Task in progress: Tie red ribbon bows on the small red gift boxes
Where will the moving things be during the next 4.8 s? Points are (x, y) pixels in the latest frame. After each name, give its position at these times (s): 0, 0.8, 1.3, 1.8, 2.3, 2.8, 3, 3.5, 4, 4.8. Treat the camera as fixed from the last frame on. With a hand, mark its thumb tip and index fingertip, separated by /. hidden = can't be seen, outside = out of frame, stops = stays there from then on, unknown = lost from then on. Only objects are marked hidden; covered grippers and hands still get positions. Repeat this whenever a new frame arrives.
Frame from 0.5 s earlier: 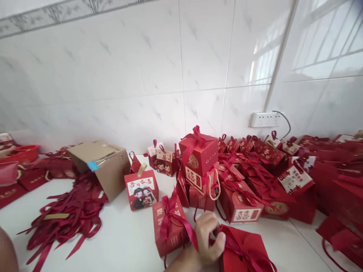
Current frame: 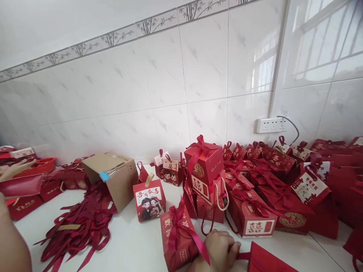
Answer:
small red gift box with cord handle: (269, 262) outside outside outside outside outside outside outside outside outside
red satin ribbon: (244, 256) outside outside outside outside outside outside outside outside outside
left hand: (244, 240)/(235, 250) (210, 222)/(202, 250) outside outside outside outside outside outside outside outside

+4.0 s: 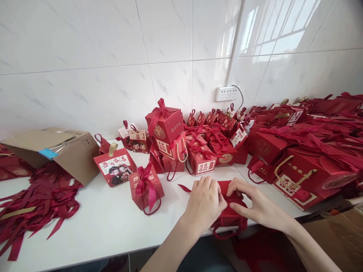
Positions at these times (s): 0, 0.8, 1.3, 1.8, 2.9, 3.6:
small red gift box with cord handle: (229, 207) (232, 211) (232, 207) (233, 209) (228, 205) (224, 201)
red satin ribbon: (228, 197) (229, 201) (230, 197) (233, 201) (241, 201) (217, 197)
left hand: (215, 193)/(218, 195) (217, 196)/(218, 196) (223, 196)/(221, 194) (227, 198)/(223, 196) (223, 196)/(220, 193) (202, 173)/(206, 182)
right hand: (231, 200)/(231, 201) (228, 197)/(230, 203) (232, 193)/(238, 202) (240, 196)/(240, 203) (296, 183)/(284, 195) (240, 208)/(241, 204)

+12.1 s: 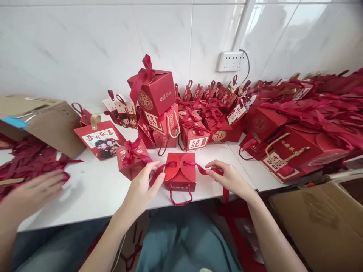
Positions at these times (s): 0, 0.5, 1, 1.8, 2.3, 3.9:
small red gift box with cord handle: (180, 172) (180, 172) (179, 180) (172, 152) (172, 143) (168, 147)
red satin ribbon: (181, 164) (186, 162) (184, 154) (170, 99) (179, 94) (172, 101)
left hand: (162, 173)/(161, 163) (146, 171)/(144, 182) (143, 132)/(147, 151) (156, 98)/(164, 102) (165, 99)/(171, 91) (165, 90)/(168, 95)
right hand: (208, 169)/(207, 169) (242, 139)/(238, 142) (206, 126)/(208, 134) (168, 95)/(176, 106) (184, 88)/(188, 92) (183, 86)/(180, 92)

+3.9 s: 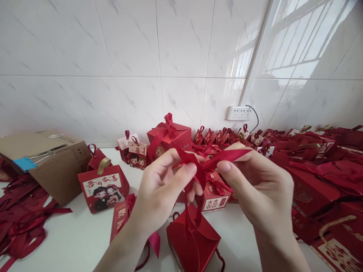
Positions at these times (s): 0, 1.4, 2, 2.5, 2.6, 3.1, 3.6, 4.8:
small red gift box with cord handle: (193, 242) (195, 241) (197, 268) (195, 251) (197, 251) (198, 261) (198, 262) (198, 258)
red satin ribbon: (199, 168) (197, 181) (183, 196) (194, 225) (196, 226) (198, 246) (200, 253) (200, 252)
right hand: (219, 163)/(215, 168) (198, 191)/(189, 182) (217, 177)/(217, 160) (261, 197)/(263, 192) (265, 200)/(267, 196) (294, 237)/(294, 229) (217, 256)/(222, 267) (229, 260)/(238, 266)

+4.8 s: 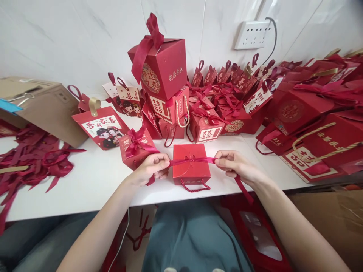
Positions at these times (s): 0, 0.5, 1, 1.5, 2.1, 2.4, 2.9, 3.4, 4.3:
red satin ribbon: (191, 159) (190, 160) (188, 160) (181, 153) (180, 153) (180, 154) (178, 157) (176, 162) (185, 154)
left hand: (173, 162)/(163, 168) (172, 163)/(162, 170) (173, 169)/(173, 162) (175, 158)/(176, 162) (166, 158)/(171, 163) (168, 160)/(173, 163) (171, 163)/(163, 170) (163, 168)/(164, 172) (183, 145)/(187, 150)
right hand: (213, 161)/(219, 165) (211, 161)/(217, 167) (207, 159)/(206, 161) (188, 152)/(179, 151) (189, 152)/(187, 150) (189, 153)/(187, 150) (187, 153)/(185, 150) (188, 154)/(185, 151) (188, 156)/(186, 148)

